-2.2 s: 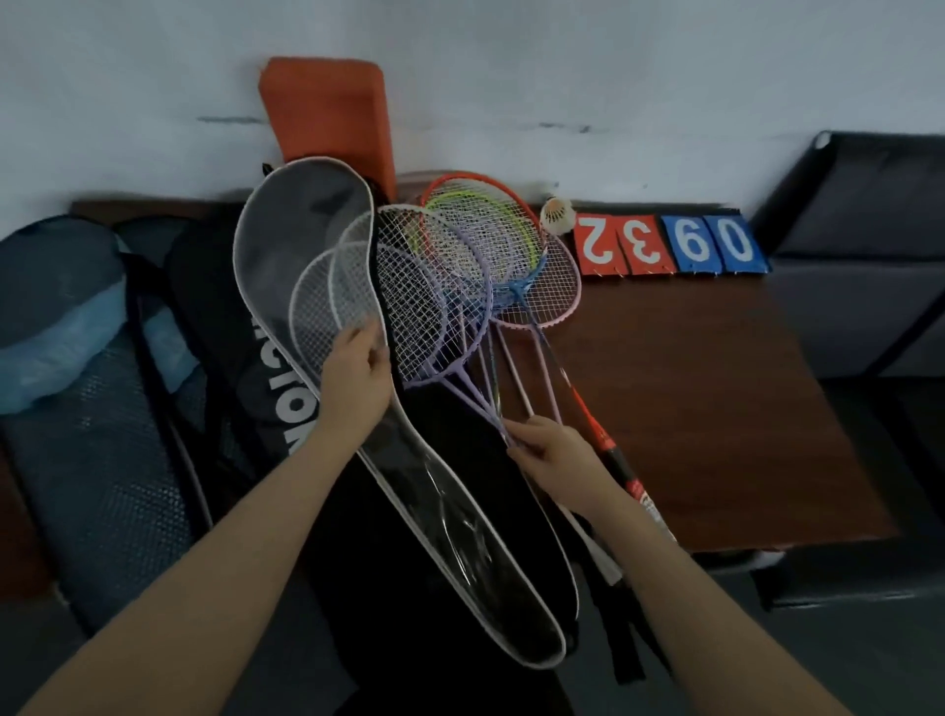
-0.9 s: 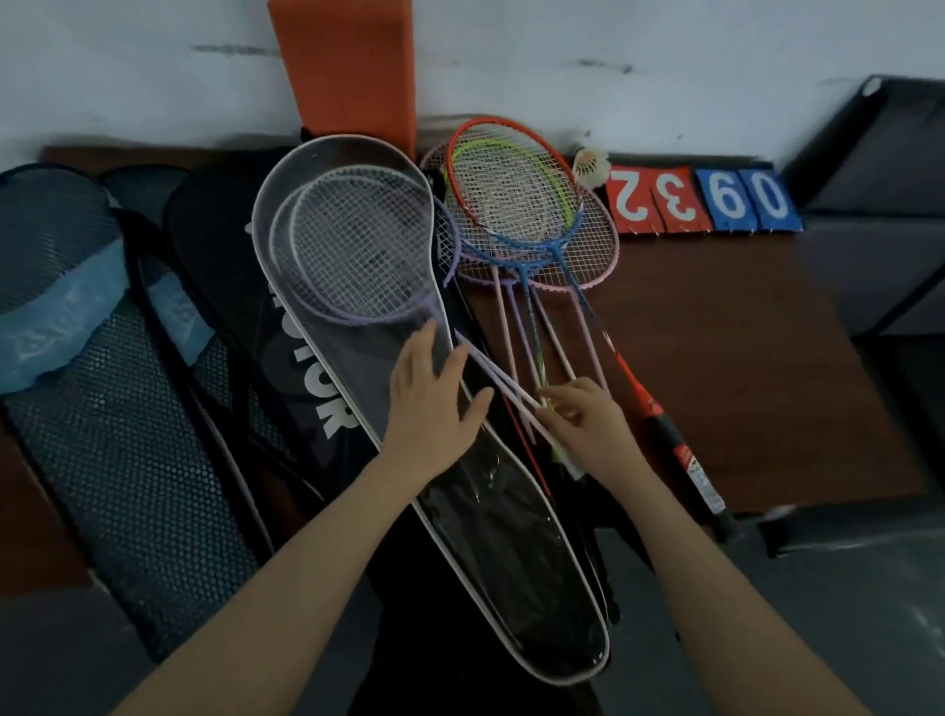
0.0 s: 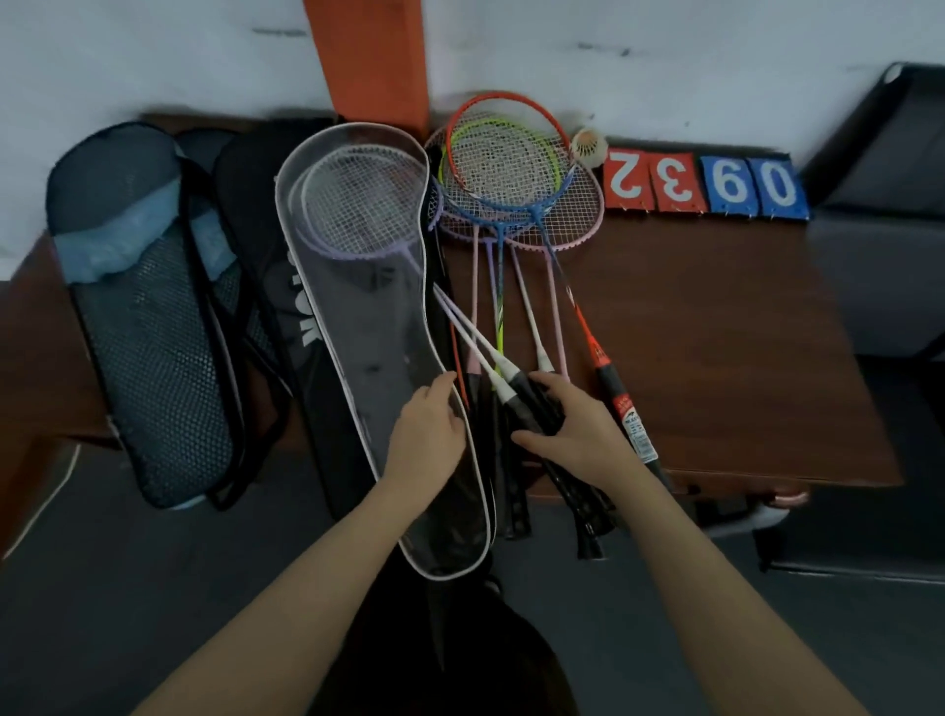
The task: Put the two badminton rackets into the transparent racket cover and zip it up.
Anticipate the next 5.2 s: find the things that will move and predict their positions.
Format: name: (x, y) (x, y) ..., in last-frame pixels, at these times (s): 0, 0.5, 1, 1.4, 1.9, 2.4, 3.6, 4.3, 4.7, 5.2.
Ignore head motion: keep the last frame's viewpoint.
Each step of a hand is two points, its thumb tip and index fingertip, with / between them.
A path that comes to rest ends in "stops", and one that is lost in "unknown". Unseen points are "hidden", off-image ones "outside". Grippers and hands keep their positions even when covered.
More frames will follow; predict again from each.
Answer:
transparent racket cover: (387, 337) (377, 335) (345, 331) (330, 338) (329, 335) (297, 336) (269, 331) (281, 339) (283, 362) (266, 384)
pair of purple badminton rackets: (434, 289) (426, 288) (375, 288) (359, 309) (360, 316) (344, 307) (286, 312) (290, 314) (298, 332) (287, 352)
left hand: (453, 406)/(453, 363) (449, 410)/(445, 400) (416, 420)/(418, 377) (394, 434)/(398, 386) (396, 443)/(386, 389) (331, 422)/(329, 370) (282, 440)/(286, 383) (314, 420)/(307, 384) (330, 536)/(320, 536) (308, 526)/(329, 508)
right hand: (513, 432)/(527, 371) (500, 437)/(519, 374) (454, 430)/(456, 394) (438, 458)/(423, 432) (441, 468)/(442, 440) (397, 440)/(400, 427) (307, 488)/(367, 451) (334, 525)/(384, 492) (350, 518)/(376, 502) (324, 571)/(344, 504)

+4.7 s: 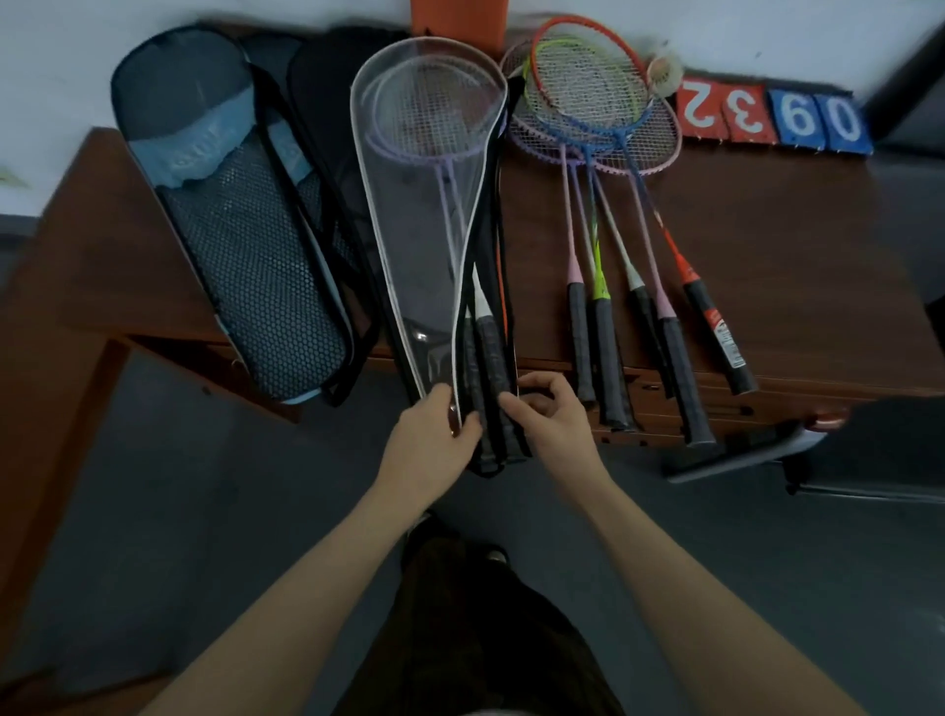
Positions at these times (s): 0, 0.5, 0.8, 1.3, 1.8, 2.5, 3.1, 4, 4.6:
transparent racket cover: (434, 248) (441, 258) (444, 256) (450, 253) (448, 253) (448, 251) (434, 199) (411, 162) (405, 162)
pair of purple badminton rackets: (450, 219) (456, 230) (459, 224) (468, 202) (457, 217) (448, 214) (441, 222) (420, 207) (415, 202)
left hand: (479, 412)/(465, 414) (471, 395)/(489, 380) (472, 390)/(495, 377) (472, 366)/(490, 346) (479, 375)/(487, 368) (483, 264)/(471, 242) (494, 89)/(489, 74) (455, 38)/(460, 24) (452, 42)/(458, 38)
right hand: (499, 394)/(516, 384) (499, 429)/(500, 378) (495, 405)/(495, 368) (495, 424)/(509, 347) (485, 417)/(505, 362) (530, 257)/(526, 253) (486, 125)/(493, 131) (472, 55)/(477, 50) (467, 57)/(467, 80)

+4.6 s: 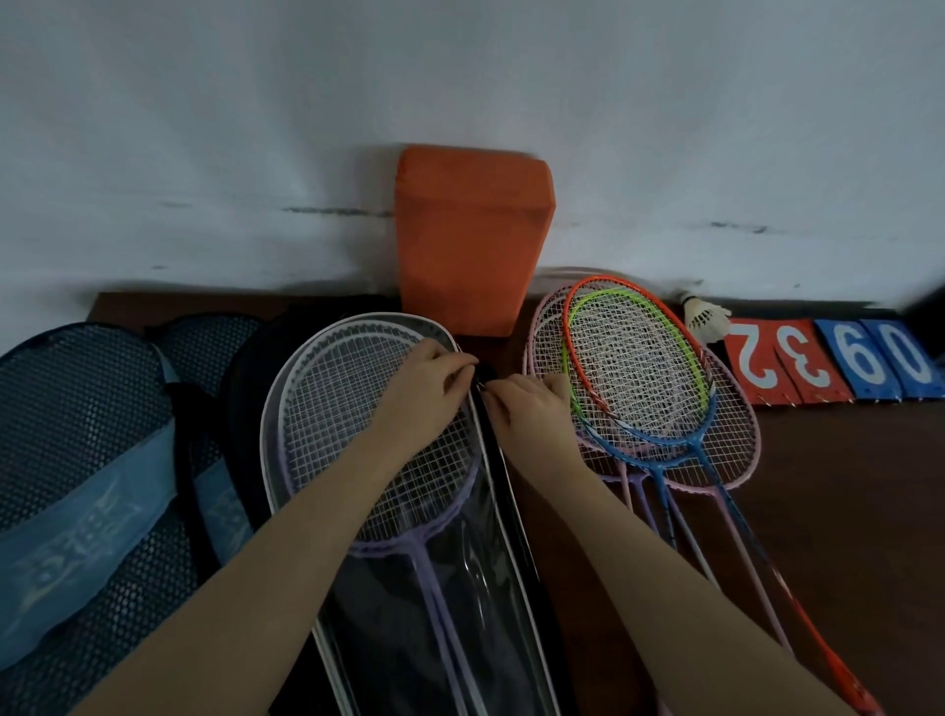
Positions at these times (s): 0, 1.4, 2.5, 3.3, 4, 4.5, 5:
transparent racket cover: (416, 561) (463, 602) (437, 638) (472, 688) outside outside outside
pair of purple badminton rackets: (436, 613) (486, 651) (457, 657) (473, 654) (501, 687) (507, 696) (496, 711)
left hand: (469, 367)/(474, 350) (549, 473)/(548, 467) (532, 559)/(533, 564) (569, 663)/(583, 658) outside outside outside
right hand: (494, 389)/(492, 405) (579, 517)/(571, 502) (580, 620)/(570, 610) outside outside outside outside

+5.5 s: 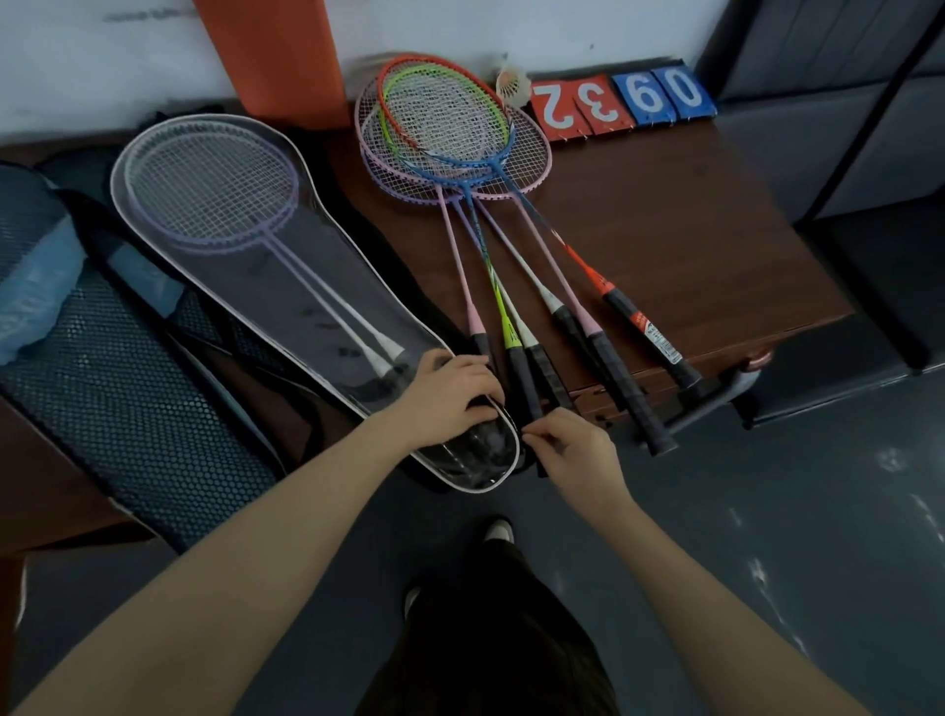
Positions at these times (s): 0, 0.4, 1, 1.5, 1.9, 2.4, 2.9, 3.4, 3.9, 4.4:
transparent racket cover: (310, 295) (298, 279) (318, 303) (304, 283) (174, 267) outside (20, 401) (11, 401) (8, 404) (43, 339)
pair of purple badminton rackets: (310, 281) (295, 266) (298, 269) (291, 259) (149, 237) outside outside outside outside (12, 289)
blue mesh racket bag: (89, 376) (89, 376) (89, 376) (89, 376) (89, 376) (89, 376) (162, 387) (182, 390) (157, 384) (185, 297)
left hand: (496, 408)/(504, 397) (488, 372)/(492, 363) (301, 306)/(258, 280) (255, 279)/(202, 258) (116, 280)/(16, 245) outside outside (62, 369)/outside (24, 377)/(8, 350) (50, 312)/(35, 281)
right hand: (528, 437)/(525, 436) (518, 443)/(520, 448) (379, 292)/(387, 268) (338, 251)/(330, 220) (195, 238)/(187, 196) outside (124, 344)/(129, 322) (147, 342)/(168, 310) (90, 320)/(96, 286) (155, 217)/(162, 184)

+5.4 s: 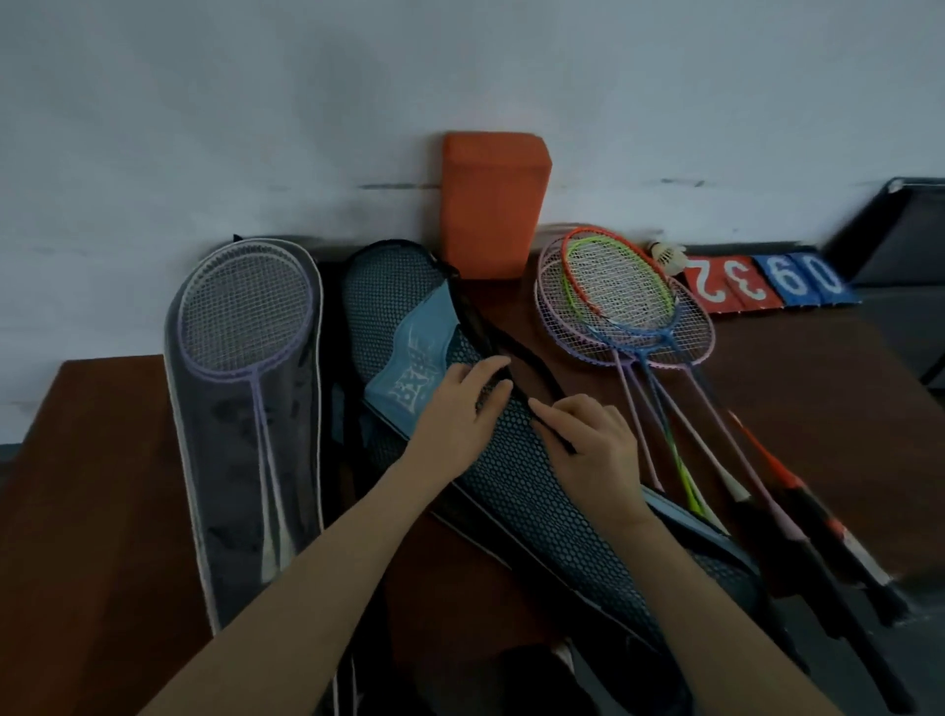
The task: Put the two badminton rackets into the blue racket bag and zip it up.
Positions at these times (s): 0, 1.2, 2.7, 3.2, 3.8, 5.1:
blue mesh racket bag: (509, 458) (611, 448) (653, 479) (630, 486) (632, 500) (608, 471)
pair of red and green badminton rackets: (679, 387) (679, 387) (659, 398) (653, 399) (726, 396) (680, 451)
left hand: (509, 382)/(508, 357) (574, 343)/(558, 293) (603, 422)/(591, 389) (586, 432)/(576, 399) (615, 413)/(596, 388) (608, 422)/(591, 397)
right hand: (539, 416)/(534, 396) (665, 377)/(657, 375) (690, 424)/(685, 429) (682, 426)/(685, 437) (765, 432)/(756, 409) (666, 356)/(679, 363)

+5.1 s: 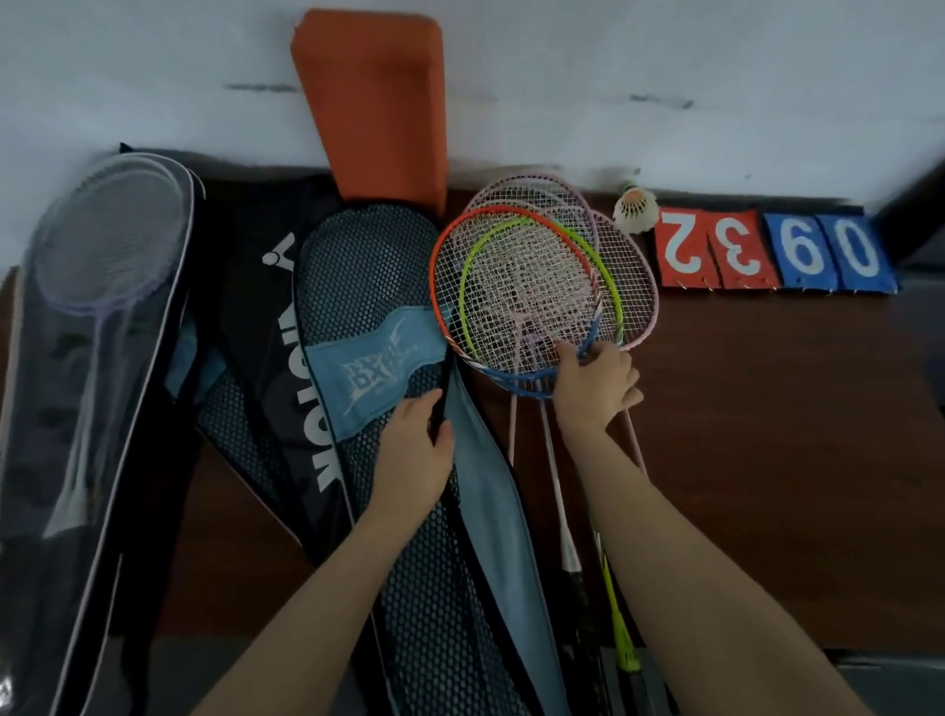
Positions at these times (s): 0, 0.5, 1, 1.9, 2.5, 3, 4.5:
blue mesh racket bag: (428, 472) (431, 473) (424, 474) (424, 472) (431, 496) (435, 507) (424, 518)
pair of red and green badminton rackets: (579, 450) (588, 469) (590, 463) (582, 453) (616, 506) (615, 588) (507, 502)
left hand: (447, 413)/(440, 379) (431, 405)/(424, 373) (440, 405)/(433, 371) (455, 437)/(445, 379) (434, 394)/(416, 367) (433, 393)/(401, 362) (417, 441)/(411, 407)
right hand: (567, 337)/(589, 347) (583, 386)/(607, 382) (588, 417)/(583, 406) (574, 433)/(582, 393) (602, 491)/(600, 438) (601, 571)/(583, 520) (487, 480)/(477, 434)

